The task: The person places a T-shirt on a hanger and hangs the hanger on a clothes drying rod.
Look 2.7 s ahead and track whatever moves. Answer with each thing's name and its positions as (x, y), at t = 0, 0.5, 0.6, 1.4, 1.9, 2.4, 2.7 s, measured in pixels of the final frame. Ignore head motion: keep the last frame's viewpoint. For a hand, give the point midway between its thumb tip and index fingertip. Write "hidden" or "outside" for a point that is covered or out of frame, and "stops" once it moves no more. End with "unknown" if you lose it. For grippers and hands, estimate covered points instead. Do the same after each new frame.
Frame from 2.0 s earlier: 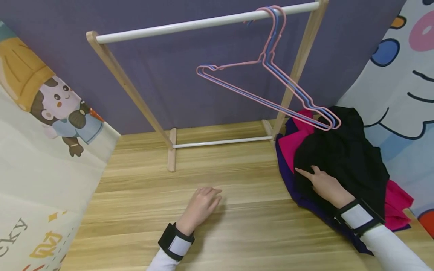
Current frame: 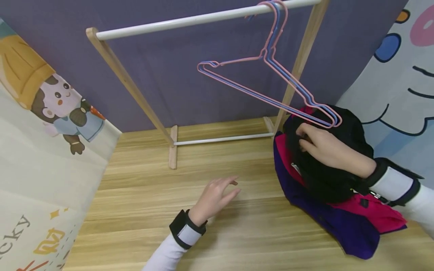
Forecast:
black T-shirt: (329, 166) (315, 166) (313, 166) (284, 161) (245, 152) (224, 136) (203, 131)
left hand: (242, 185) (268, 182) (274, 182) (236, 166) (198, 133) (168, 100) (146, 85)
right hand: (302, 138) (282, 127) (278, 124) (281, 107) (284, 112) (276, 104) (266, 101)

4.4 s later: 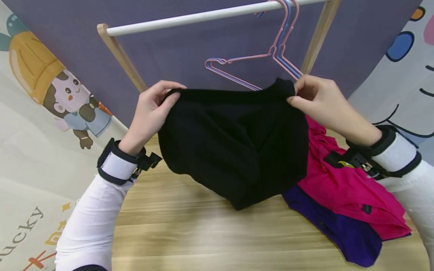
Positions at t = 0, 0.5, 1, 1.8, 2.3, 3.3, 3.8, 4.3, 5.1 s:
black T-shirt: (234, 143) (239, 155) (239, 162) (236, 173) (239, 176) (238, 178) (237, 176) (233, 173) (234, 181)
pink wire hanger: (273, 68) (273, 68) (273, 68) (273, 68) (273, 74) (274, 69) (294, 98) (316, 120) (319, 123)
left hand: (182, 89) (200, 111) (206, 123) (209, 126) (211, 130) (211, 133) (205, 130) (197, 127) (202, 137)
right hand: (294, 97) (299, 115) (299, 128) (307, 111) (310, 89) (304, 78) (327, 103) (355, 114) (354, 116)

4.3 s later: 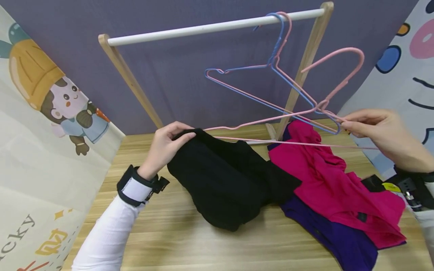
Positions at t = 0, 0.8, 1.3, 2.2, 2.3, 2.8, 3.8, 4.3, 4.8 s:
black T-shirt: (229, 179) (231, 187) (230, 185) (232, 193) (233, 194) (234, 198) (236, 197) (235, 192) (233, 192)
pink wire hanger: (309, 128) (311, 131) (318, 134) (312, 140) (313, 142) (308, 148) (275, 157) (261, 154) (246, 153)
left hand: (195, 133) (199, 143) (199, 142) (206, 152) (207, 154) (214, 161) (226, 155) (233, 145) (242, 141)
right hand: (346, 122) (345, 124) (349, 130) (344, 135) (343, 135) (336, 140) (306, 148) (289, 148) (272, 149)

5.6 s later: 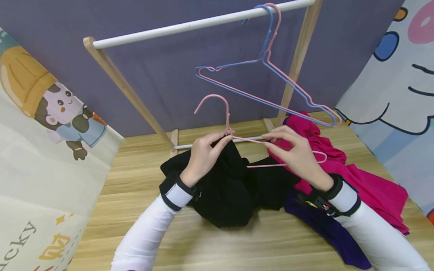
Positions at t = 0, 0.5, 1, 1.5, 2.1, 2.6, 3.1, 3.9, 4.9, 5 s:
pink wire hanger: (231, 148) (218, 142) (214, 145) (207, 146) (200, 143) (199, 146) (203, 150) (220, 151) (223, 152) (227, 150)
left hand: (234, 135) (224, 129) (220, 133) (212, 135) (204, 138) (202, 145) (207, 149) (224, 149) (222, 152) (218, 152)
right hand: (267, 144) (253, 182) (250, 168) (254, 176) (287, 160) (303, 152) (293, 142) (265, 146) (265, 161) (268, 158)

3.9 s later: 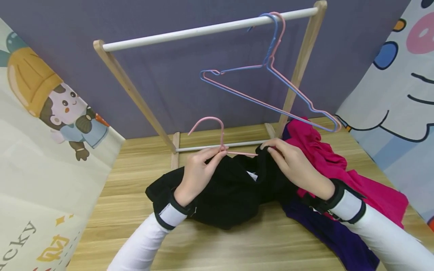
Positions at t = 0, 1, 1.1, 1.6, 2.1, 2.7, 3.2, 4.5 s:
black T-shirt: (227, 190) (228, 193) (227, 193) (234, 191) (234, 185) (235, 181) (236, 182) (197, 124)
pink wire hanger: (224, 154) (226, 155) (230, 153) (242, 150) (240, 144) (224, 139) (219, 135) (180, 66)
left hand: (228, 152) (226, 154) (222, 155) (212, 159) (199, 155) (188, 140) (187, 126) (157, 119)
right hand: (268, 149) (268, 164) (270, 161) (282, 155) (288, 154) (294, 178) (276, 187) (220, 129)

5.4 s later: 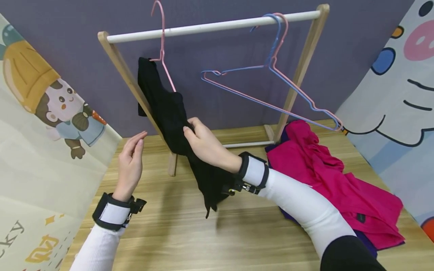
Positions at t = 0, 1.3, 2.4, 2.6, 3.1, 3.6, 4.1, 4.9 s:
black T-shirt: (180, 132) (180, 149) (192, 151) stops
pink wire hanger: (163, 69) (150, 84) (154, 85) stops
magenta T-shirt: (332, 183) (332, 183) (332, 183) (332, 183) (332, 183) (332, 183) (332, 171) (328, 167)
left hand: (144, 137) (149, 154) (200, 180) (212, 186) (230, 195) (235, 193) (216, 182) (196, 177)
right hand: (184, 125) (175, 147) (206, 166) (218, 169) (268, 169) (308, 189) (324, 206) (307, 184)

